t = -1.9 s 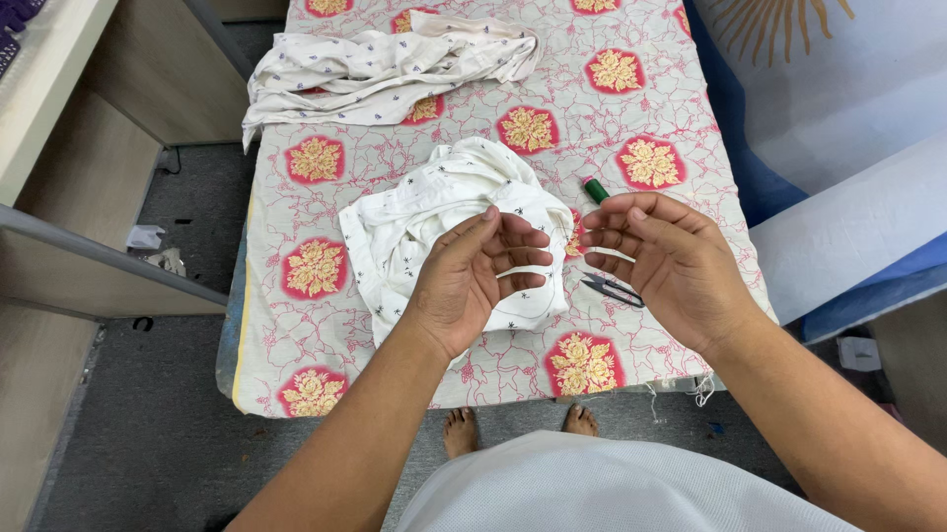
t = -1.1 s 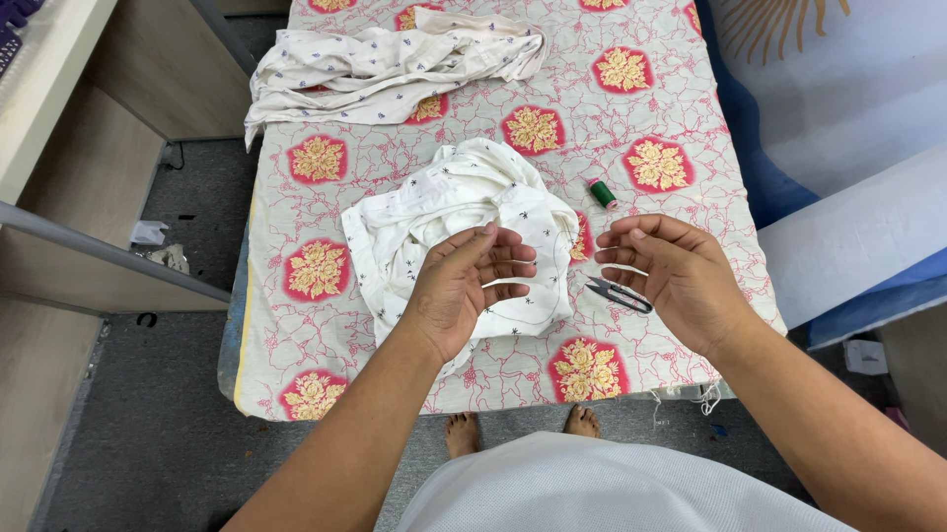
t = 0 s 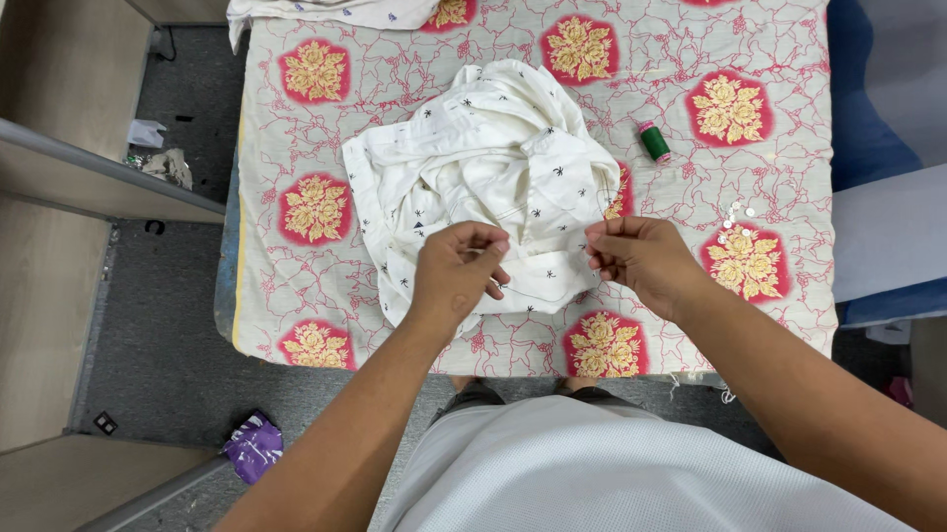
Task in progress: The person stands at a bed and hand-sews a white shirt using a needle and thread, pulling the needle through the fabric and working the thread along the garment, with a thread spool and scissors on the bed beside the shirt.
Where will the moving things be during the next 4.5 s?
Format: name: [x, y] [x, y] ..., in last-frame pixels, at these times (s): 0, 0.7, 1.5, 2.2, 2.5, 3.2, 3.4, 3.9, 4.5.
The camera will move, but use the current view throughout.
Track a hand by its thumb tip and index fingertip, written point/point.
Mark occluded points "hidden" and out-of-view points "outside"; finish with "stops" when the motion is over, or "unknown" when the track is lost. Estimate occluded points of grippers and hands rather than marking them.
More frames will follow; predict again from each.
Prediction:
white patterned shirt: [481, 189] [481, 189] [481, 189] [485, 206] [484, 203] [489, 202] [489, 207] stops
sewing needle with thread: [590, 236] [663, 180] [776, 134] [922, 148] [941, 132] [584, 230] [562, 245] [624, 216] [683, 168]
left hand: [505, 243]/[509, 240] [413, 235]/[417, 228] [487, 261]/[487, 263] [446, 281]/[440, 263] [435, 262]/[434, 257] [534, 249]/[526, 237] [549, 256]/[544, 253] [539, 253]/[542, 241] [536, 270]/[543, 238]
right hand: [592, 235]/[588, 235] [680, 182]/[667, 186] [795, 141]/[769, 138] [897, 166]/[874, 164] [914, 151]/[894, 141] [591, 236]/[577, 248] [577, 242]/[562, 259] [625, 217]/[606, 226] [717, 166]/[691, 175]

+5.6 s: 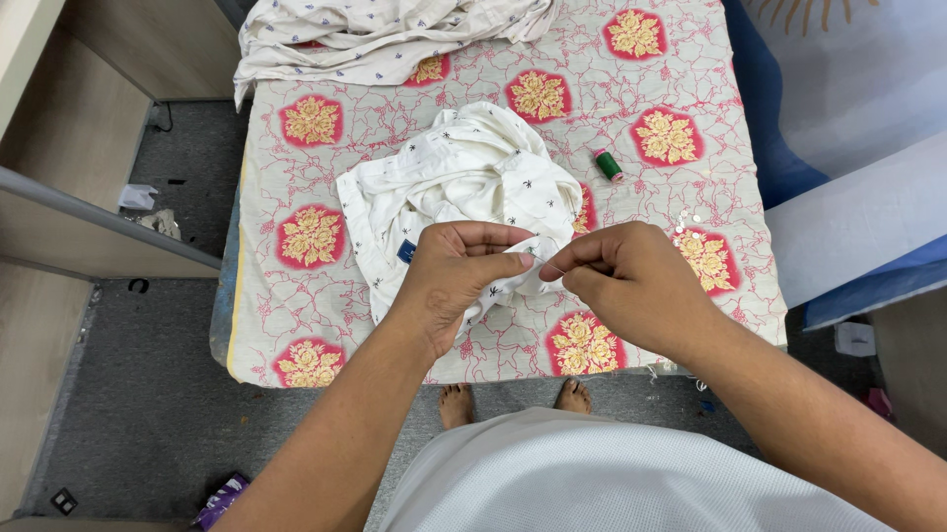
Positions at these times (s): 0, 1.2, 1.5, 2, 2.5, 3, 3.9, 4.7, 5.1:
white patterned shirt: [460, 201] [461, 205] [461, 205] [459, 204] [458, 205] [458, 204] [456, 204] [458, 213] [462, 225]
sewing needle with thread: [539, 266] [537, 226] [564, 234] [550, 241] [537, 248] [523, 255] [538, 257] [678, 232] [756, 219]
left hand: [529, 265]/[530, 238] [504, 268]/[517, 255] [495, 270]/[505, 253] [486, 272]/[507, 251] [484, 285]/[507, 263] [490, 289]/[512, 262] [517, 293]/[536, 275] [466, 302]/[483, 289] [427, 315]/[440, 303]
right hand: [575, 283]/[553, 280] [554, 244]/[537, 254] [584, 242]/[554, 235] [603, 205]/[580, 201] [602, 240]/[582, 209] [536, 256]/[533, 264] [552, 251]/[547, 253] [674, 157]/[672, 169] [791, 88]/[801, 114]

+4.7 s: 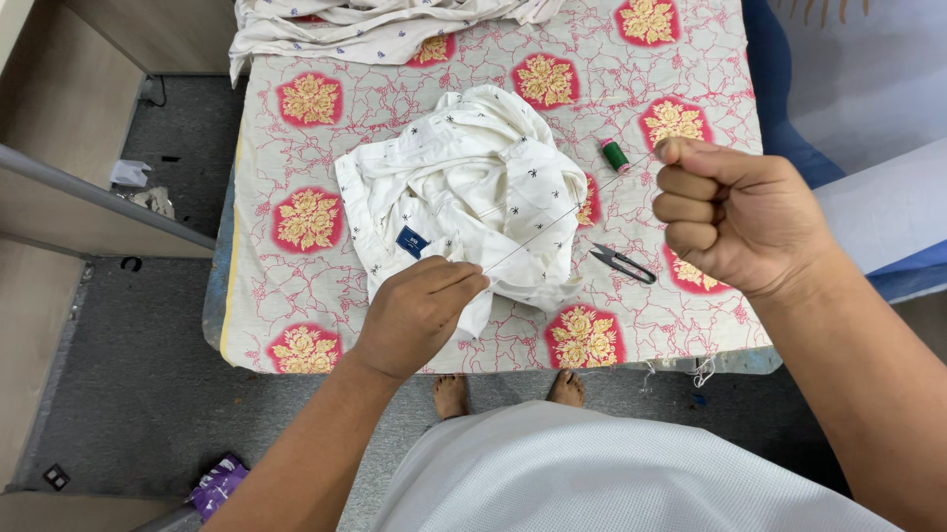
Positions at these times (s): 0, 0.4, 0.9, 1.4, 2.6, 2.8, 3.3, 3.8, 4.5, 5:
sewing needle with thread: [687, 228] [767, 216] [796, 159] [571, 183] [533, 232] [525, 246] [530, 256] [514, 252] [507, 264] [507, 268]
left hand: [466, 292]/[484, 280] [426, 304]/[439, 293] [422, 274]/[434, 267] [480, 270]/[489, 255] [499, 273]/[516, 259] [512, 273]/[518, 255] [490, 288]/[485, 265] [479, 304]/[491, 284] [491, 282]/[503, 256] [492, 283]/[502, 260]
right hand: [686, 150]/[683, 162] [812, 81]/[820, 109] [820, 105]/[821, 108] [578, 185]/[570, 183] [537, 230]/[526, 219] [538, 240]/[524, 229] [550, 249]/[534, 246] [534, 245]/[520, 236] [512, 263]/[504, 270] [521, 268]/[510, 269]

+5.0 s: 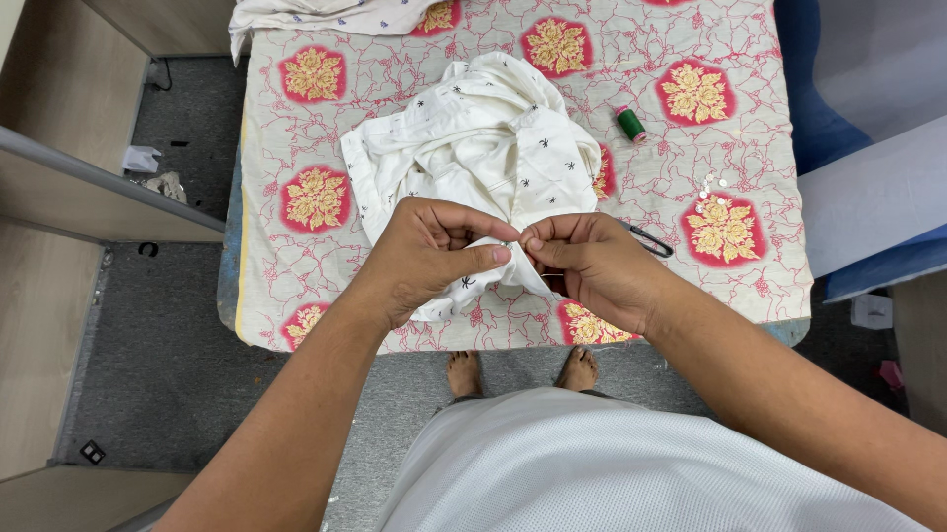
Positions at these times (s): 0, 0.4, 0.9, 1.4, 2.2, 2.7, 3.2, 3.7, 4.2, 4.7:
sewing needle with thread: [521, 244] [522, 244] [524, 243] hidden hidden hidden hidden hidden [531, 242] [567, 175]
left hand: [505, 259]/[515, 235] [508, 257]/[517, 234] [511, 256]/[520, 231] [511, 259]/[517, 240] [517, 250]/[522, 234] [512, 250]/[515, 227] [518, 252]/[519, 226] [530, 255]/[537, 232] [537, 254]/[540, 235] [527, 218]/[532, 202]
right hand: [535, 243]/[524, 245] [533, 244]/[522, 248] [535, 244]/[522, 249] [527, 262]/[520, 272] [529, 253]/[517, 256] [550, 238]/[539, 210] [587, 218]/[581, 209] [539, 250]/[530, 237] [543, 241]/[546, 237] [572, 172]/[557, 174]

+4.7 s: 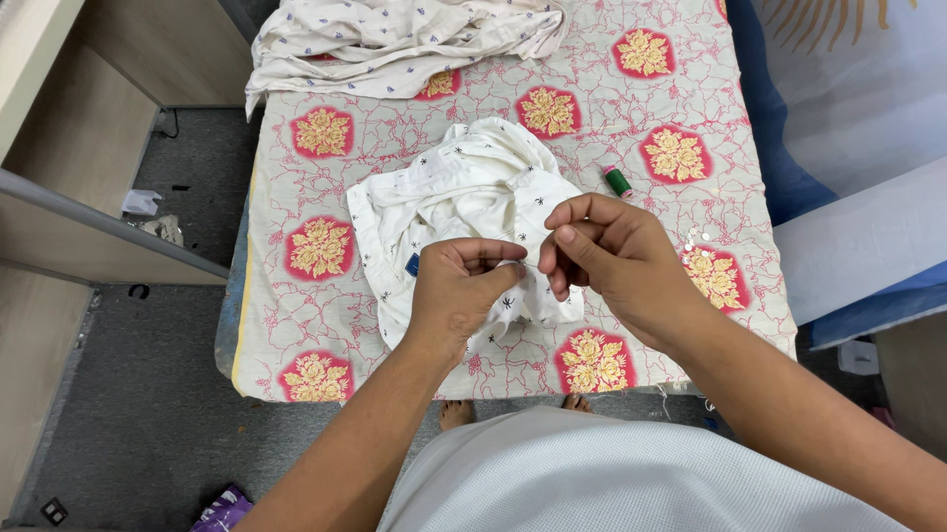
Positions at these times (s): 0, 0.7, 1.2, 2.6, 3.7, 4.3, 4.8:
sewing needle with thread: [558, 232] [691, 170] [814, 134] [633, 224] [519, 262] [522, 273] [524, 281]
left hand: [521, 270]/[526, 254] [492, 248]/[493, 230] [472, 250]/[467, 234] [477, 258]/[472, 237] [505, 267]/[503, 243] [512, 269]/[514, 251] [519, 276]/[523, 262]
right hand: [563, 230]/[549, 231] [713, 164]/[688, 162] [811, 139]/[805, 132] [650, 228]/[640, 223] [537, 276]/[533, 274] [541, 291]/[532, 288] [543, 299]/[530, 294]

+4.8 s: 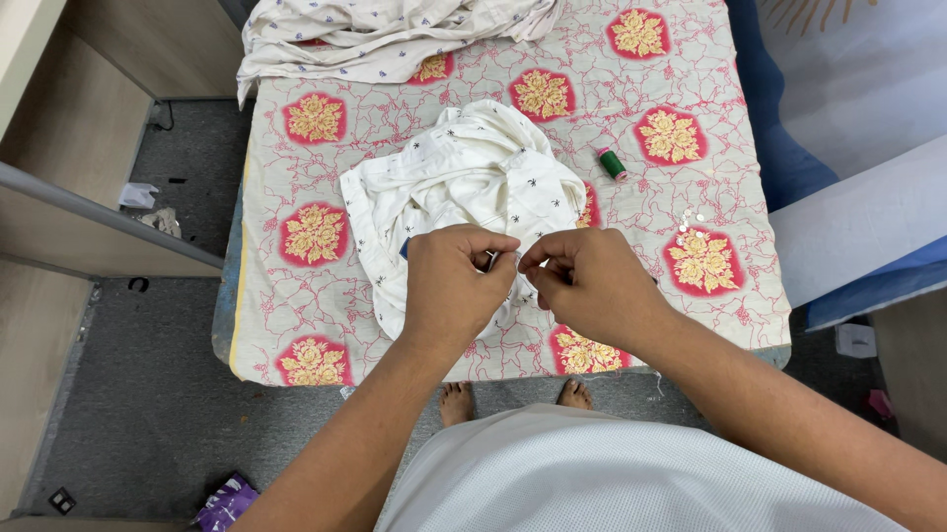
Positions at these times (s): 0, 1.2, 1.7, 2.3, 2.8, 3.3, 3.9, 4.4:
white patterned shirt: [463, 204] [463, 205] [463, 205] [464, 207] [466, 212] [465, 197] [461, 182] [460, 183]
sewing needle with thread: [518, 262] hidden [527, 257] [535, 270] [588, 322] [567, 211] [528, 219] [534, 216]
left hand: [513, 256]/[517, 243] [525, 258]/[532, 254] [521, 249]/[511, 241] [486, 236]/[478, 233] [452, 227]/[444, 225] [502, 220]/[503, 211] [512, 202]/[512, 191] [516, 197]/[514, 186]
right hand: [537, 280]/[525, 275] [532, 263]/[526, 277] [532, 259]/[525, 268] [557, 288]/[543, 288] [604, 331]/[595, 329] [577, 220]/[567, 211] [539, 232]/[541, 235] [537, 233]/[537, 242]

